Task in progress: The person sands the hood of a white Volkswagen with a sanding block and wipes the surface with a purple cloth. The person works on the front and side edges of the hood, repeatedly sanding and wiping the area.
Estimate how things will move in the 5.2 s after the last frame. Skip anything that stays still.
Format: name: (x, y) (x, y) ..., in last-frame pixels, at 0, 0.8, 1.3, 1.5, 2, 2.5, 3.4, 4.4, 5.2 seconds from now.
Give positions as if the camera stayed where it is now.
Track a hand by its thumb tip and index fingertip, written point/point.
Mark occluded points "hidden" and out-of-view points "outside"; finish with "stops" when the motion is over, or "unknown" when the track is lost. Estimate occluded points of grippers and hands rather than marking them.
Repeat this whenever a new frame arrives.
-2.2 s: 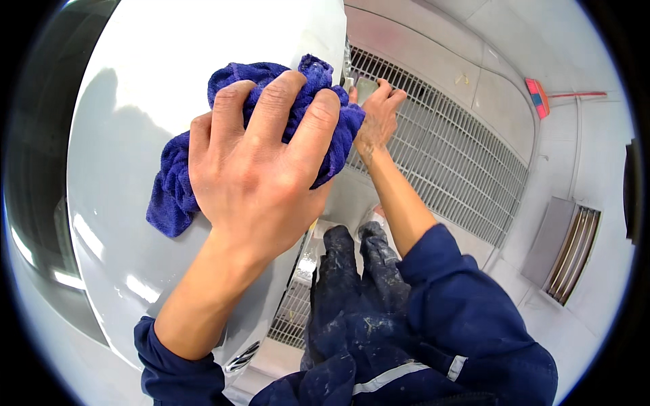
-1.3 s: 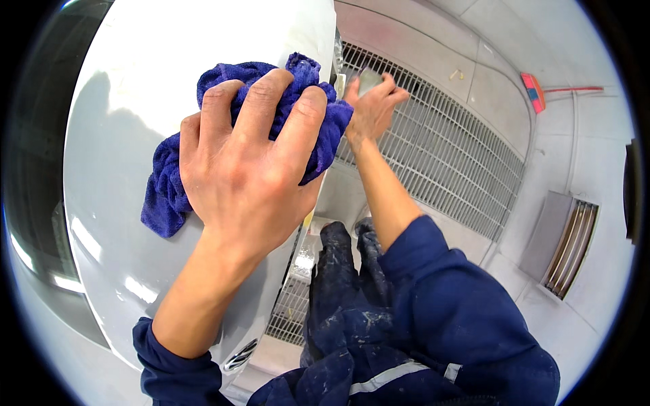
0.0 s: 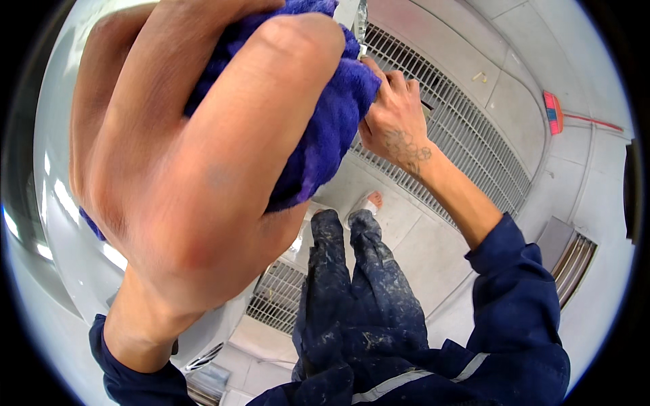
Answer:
purple cloth: (289, 112) (275, 88) (279, 90) (328, 108) (338, 107) (344, 110) (337, 119) hidden (291, 57)
sanding block with purple sandpaper: (391, 93) (413, 102) (411, 98) (413, 101) (412, 111) (413, 109) (384, 186) hidden (412, 107)
left hand: (224, 140)/(309, 39) (273, 115)/(348, 32) (277, 121)/(357, 44) (274, 122)/(354, 43) (271, 119)/(357, 38) (260, 119)/(342, 37) (251, 124)/(333, 36) (275, 132)/(335, 51) (301, 111)/(354, 26)
right hand: (359, 114)/(350, 84) (369, 111)/(360, 80) (371, 111)/(359, 78) (372, 116)/(358, 84) (368, 116)/(361, 85) (369, 115)/(361, 85) (367, 178)/(354, 133) (372, 102)/(376, 70) (361, 108)/(364, 78)

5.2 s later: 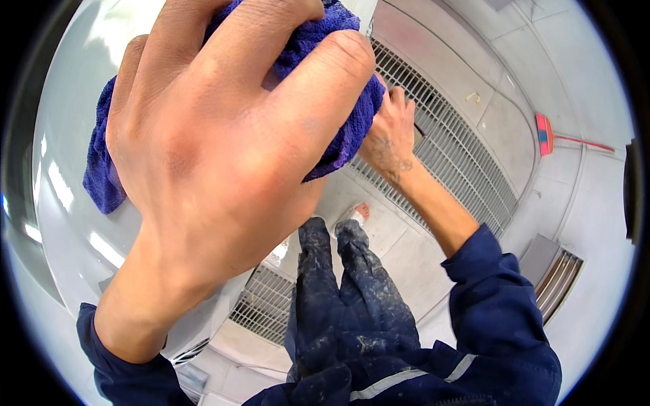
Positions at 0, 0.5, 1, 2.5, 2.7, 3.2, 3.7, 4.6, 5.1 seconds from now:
purple cloth: (289, 71) (290, 73) (284, 83) (320, 122) (286, 94) (285, 90) (286, 97) (319, 111) (319, 108)
sanding block with purple sandpaper: (398, 122) (395, 128) (395, 138) (395, 140) (396, 123) (389, 112) (386, 107) (386, 121) (398, 148)
left hand: (294, 120)/(347, 48) (283, 119)/(343, 51) (280, 123)/(344, 59) (238, 135)/(325, 54) (254, 137)/(336, 62) (265, 140)/(341, 64) (250, 142)/(334, 58) (255, 141)/(338, 63) (231, 134)/(324, 55)
right hand: (350, 121)/(354, 92) (349, 118)/(356, 90) (349, 125)/(355, 97) (346, 126)/(352, 98) (350, 118)/(356, 88) (350, 124)/(356, 93) (353, 116)/(356, 85) (348, 127)/(356, 96) (374, 158)/(377, 126)

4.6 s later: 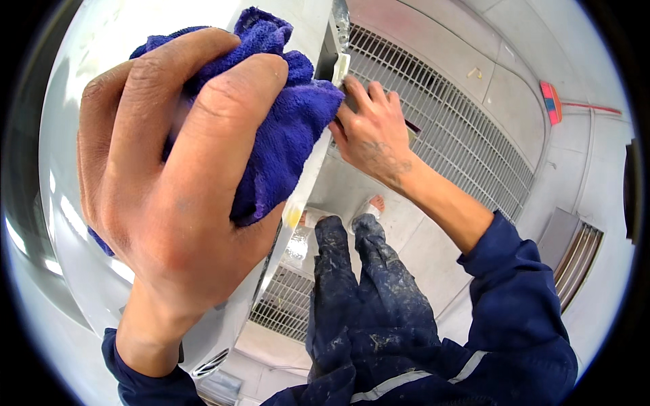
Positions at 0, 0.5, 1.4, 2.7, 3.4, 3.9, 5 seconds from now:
purple cloth: (259, 127) (259, 124) (236, 127) (169, 293) (195, 319) (109, 329) (121, 350)
sanding block with purple sandpaper: (371, 112) (391, 138) (318, 138) (286, 240) (308, 235) (317, 222) (310, 247)
left hand: (211, 166)/(259, 76) (189, 164)/(243, 72) (192, 154)/(226, 63) (162, 314)/(169, 299) (197, 337)/(181, 343) (119, 340)/(68, 344) (123, 361)/(83, 376)
right hand: (333, 124)/(335, 91) (367, 151)/(365, 118) (299, 141)/(325, 112) (275, 239)/(296, 212) (298, 231)/(318, 205) (300, 228)/(326, 198) (297, 245)/(329, 222)

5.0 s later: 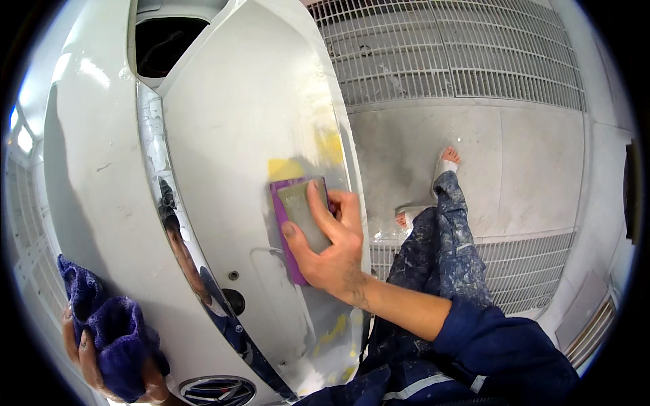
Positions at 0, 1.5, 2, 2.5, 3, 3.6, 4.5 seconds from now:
sanding block with purple sandpaper: (304, 223) (272, 192) (267, 148) (270, 174) (273, 166) (317, 220) (290, 177)
right hand: (286, 227)/(310, 184) (252, 197)/(262, 141) (239, 139)/(269, 95) (245, 173)/(271, 122) (253, 163)/(274, 116) (298, 211)/(309, 172) (271, 168)/(282, 128)

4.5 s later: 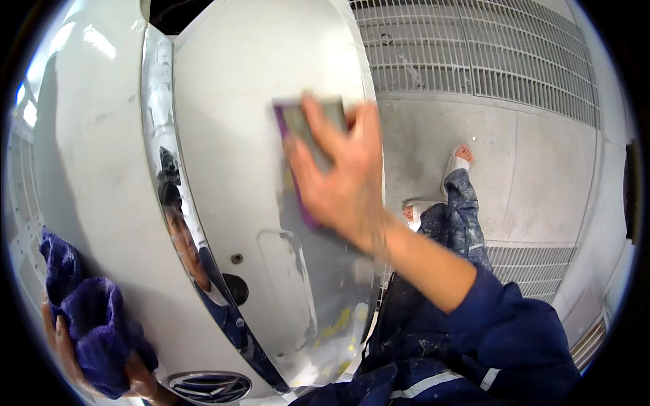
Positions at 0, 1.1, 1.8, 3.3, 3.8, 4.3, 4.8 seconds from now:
sanding block with purple sandpaper: (313, 152) (259, 141) (269, 145) (320, 190) (316, 140) (314, 91) (304, 139)
left hand: (108, 334)/(53, 309) (109, 337)/(55, 316) (109, 331)/(51, 303) (113, 326)/(63, 305) (125, 348)/(62, 315) (124, 338)/(63, 309) (119, 345)/(55, 313)
right hand: (292, 141)/(309, 99) (239, 143)/(254, 82) (249, 117)/(286, 68) (302, 175)/(317, 133) (295, 126)/(315, 86) (288, 96)/(311, 55) (280, 116)/(301, 69)

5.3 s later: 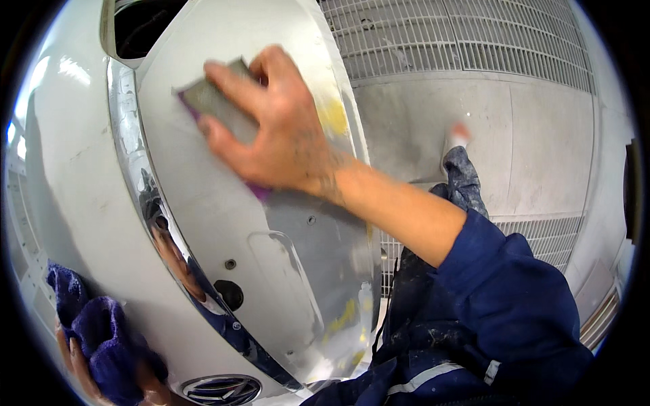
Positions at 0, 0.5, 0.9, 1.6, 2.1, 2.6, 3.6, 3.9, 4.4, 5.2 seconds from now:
sanding block with purple sandpaper: (229, 120) (225, 87) (236, 103) (321, 231) (292, 169) (310, 208) (302, 158) (304, 171) (286, 162) (289, 160)
right hand: (215, 134)/(217, 73) (201, 99)/(218, 47) (219, 123)/(230, 70) (314, 257)/(316, 207) (284, 203)/(291, 152) (292, 223)/(302, 175) (293, 175)/(298, 129) (289, 179)/(295, 131) (281, 192)/(278, 139) (284, 193)/(288, 142)

